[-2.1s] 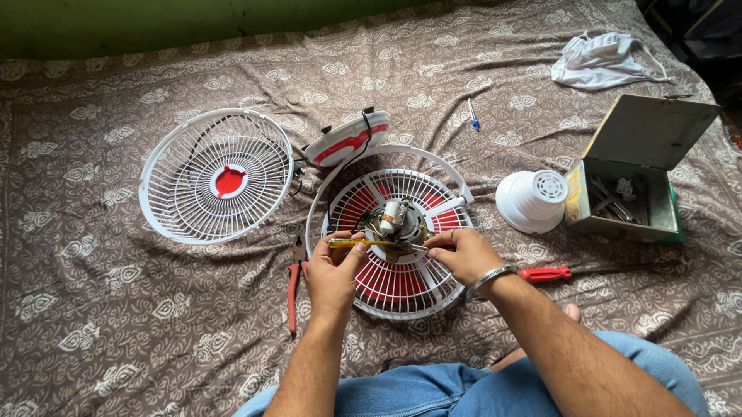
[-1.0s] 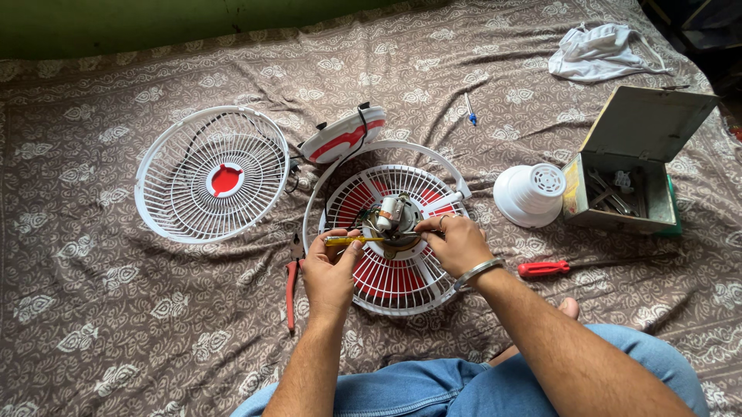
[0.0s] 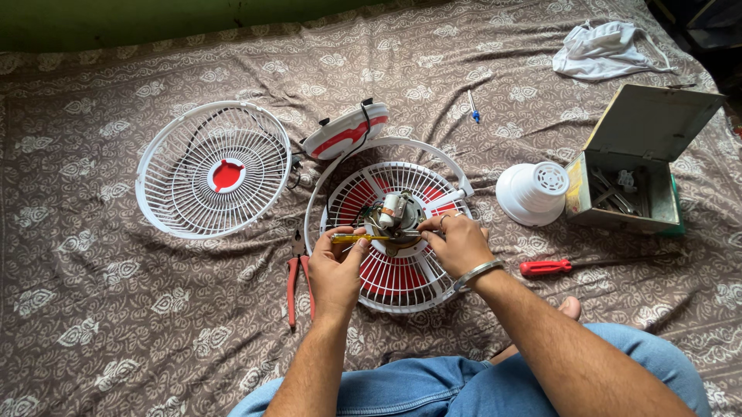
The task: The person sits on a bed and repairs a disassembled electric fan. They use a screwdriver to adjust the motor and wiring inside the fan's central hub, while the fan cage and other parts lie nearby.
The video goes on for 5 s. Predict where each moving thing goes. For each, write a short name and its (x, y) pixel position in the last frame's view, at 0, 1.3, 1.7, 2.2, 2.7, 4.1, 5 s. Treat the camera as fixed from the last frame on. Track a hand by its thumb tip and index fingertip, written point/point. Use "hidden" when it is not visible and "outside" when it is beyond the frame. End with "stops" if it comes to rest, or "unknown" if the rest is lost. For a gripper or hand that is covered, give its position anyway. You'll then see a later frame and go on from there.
left hand: (362, 239)/(353, 229) (368, 242)/(365, 229) (368, 243)/(365, 231) (366, 242)/(364, 232) (363, 240)/(358, 231) (371, 242)/(370, 232) (368, 243)/(363, 234)
right hand: (424, 234)/(419, 231) (422, 241)/(420, 236) (422, 240)/(421, 235) (423, 240)/(421, 236) (423, 241)/(421, 237) (424, 239)/(423, 235) (418, 252)/(418, 247)

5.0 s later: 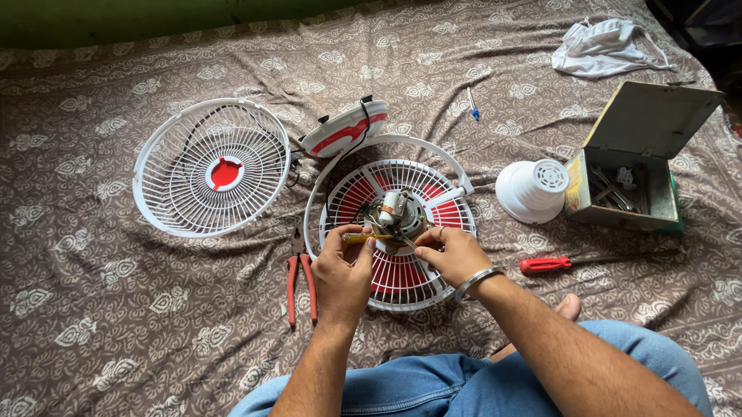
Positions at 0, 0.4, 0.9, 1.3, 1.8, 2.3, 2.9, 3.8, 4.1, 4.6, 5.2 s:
small steel spanner: (409, 243) (412, 236) (412, 227) (414, 228) (418, 238) (412, 243) (410, 241) (411, 225) (412, 228) (409, 243) (412, 249)
right hand: (418, 251)/(418, 245) (422, 240)/(421, 234) (424, 226)/(421, 223) (424, 228)/(422, 224) (432, 238)/(429, 238) (421, 245)/(419, 247) (419, 242)/(417, 243) (421, 221)/(416, 215) (423, 226)/(419, 220) (422, 245)/(417, 238) (419, 259)/(413, 256)

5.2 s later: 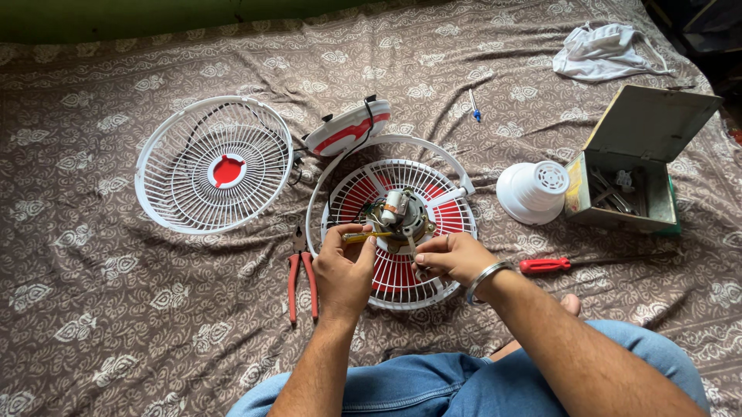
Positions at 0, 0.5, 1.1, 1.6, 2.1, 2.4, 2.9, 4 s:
small steel spanner: (413, 248) (409, 251) (407, 249) (412, 240) (417, 230) (419, 226) (422, 232) (417, 235)
right hand: (419, 258)/(413, 255) (416, 260)/(410, 256) (413, 259)/(408, 255) (422, 245)/(418, 243) (429, 226)/(429, 223) (432, 223)/(432, 219) (435, 228)/(432, 225) (428, 236)/(426, 232)

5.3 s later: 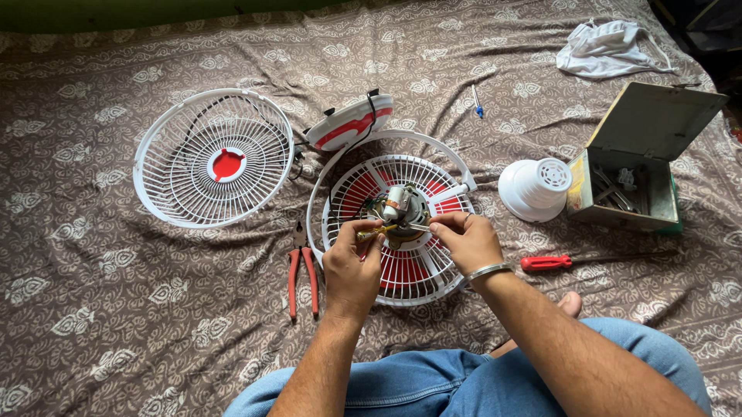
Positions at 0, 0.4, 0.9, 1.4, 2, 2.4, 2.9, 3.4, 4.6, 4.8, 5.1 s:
small steel spanner: (421, 228) (412, 238) (408, 244) (414, 235) (416, 226) (419, 226) (416, 240) (408, 241) (414, 225) stops
right hand: (433, 226)/(432, 223) (421, 243)/(421, 240) (411, 252)/(409, 252) (422, 236)/(422, 234) (428, 222)/(429, 215) (430, 224)/(431, 222) (422, 246)/(422, 251) (415, 247)/(414, 251) (426, 222)/(427, 221) stops

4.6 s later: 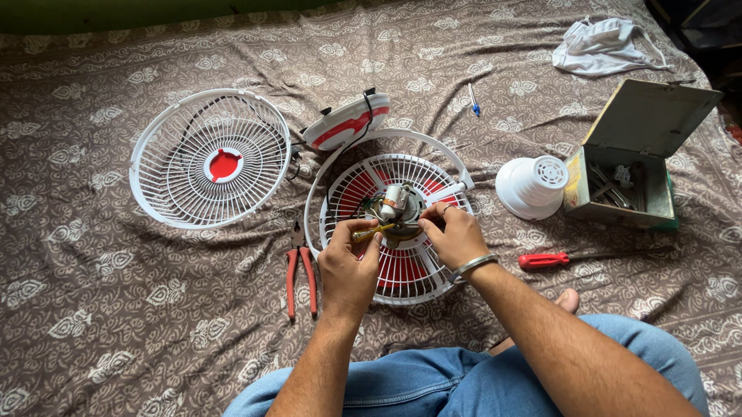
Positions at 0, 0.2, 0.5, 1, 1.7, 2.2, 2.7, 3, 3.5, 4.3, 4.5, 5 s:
small steel spanner: (412, 225) (412, 225) (412, 225) (412, 224) (417, 231) (409, 237) (404, 242) (407, 238) (413, 226) (418, 224) (404, 243) (401, 249)
right hand: (423, 221)/(425, 220) (423, 221)/(424, 219) (425, 221)/(425, 219) (425, 221)/(426, 218) (429, 228)/(429, 227) (417, 241)/(417, 239) (407, 248)/(407, 244) (413, 243)/(413, 240) (424, 223)/(425, 220) (433, 231)/(428, 224) (413, 256)/(405, 251) (402, 257)/(401, 256)

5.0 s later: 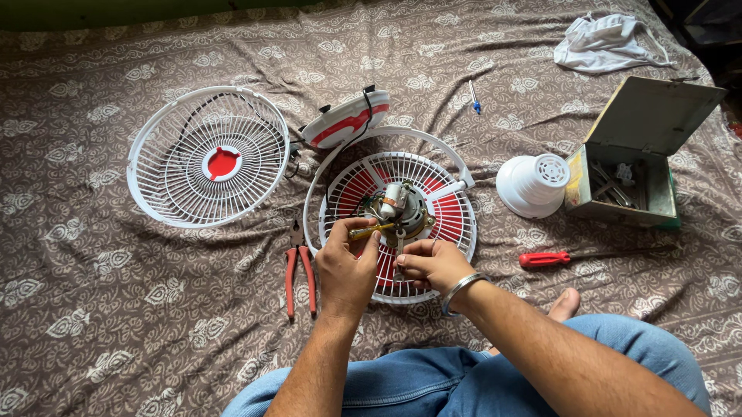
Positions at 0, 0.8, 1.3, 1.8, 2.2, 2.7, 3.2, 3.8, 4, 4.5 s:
small steel spanner: (400, 248) (396, 246) (392, 243) (406, 236) (410, 223) (411, 220) (415, 230) (401, 244) (405, 239) (415, 220)
right hand: (401, 256)/(400, 255) (398, 252)/(397, 250) (392, 250)/(391, 248) (408, 242)/(404, 246) (420, 224)/(422, 220) (421, 218)/(424, 211) (425, 232)/(427, 230) (405, 251)/(399, 249) (410, 246)/(406, 246) (426, 218)/(427, 214)

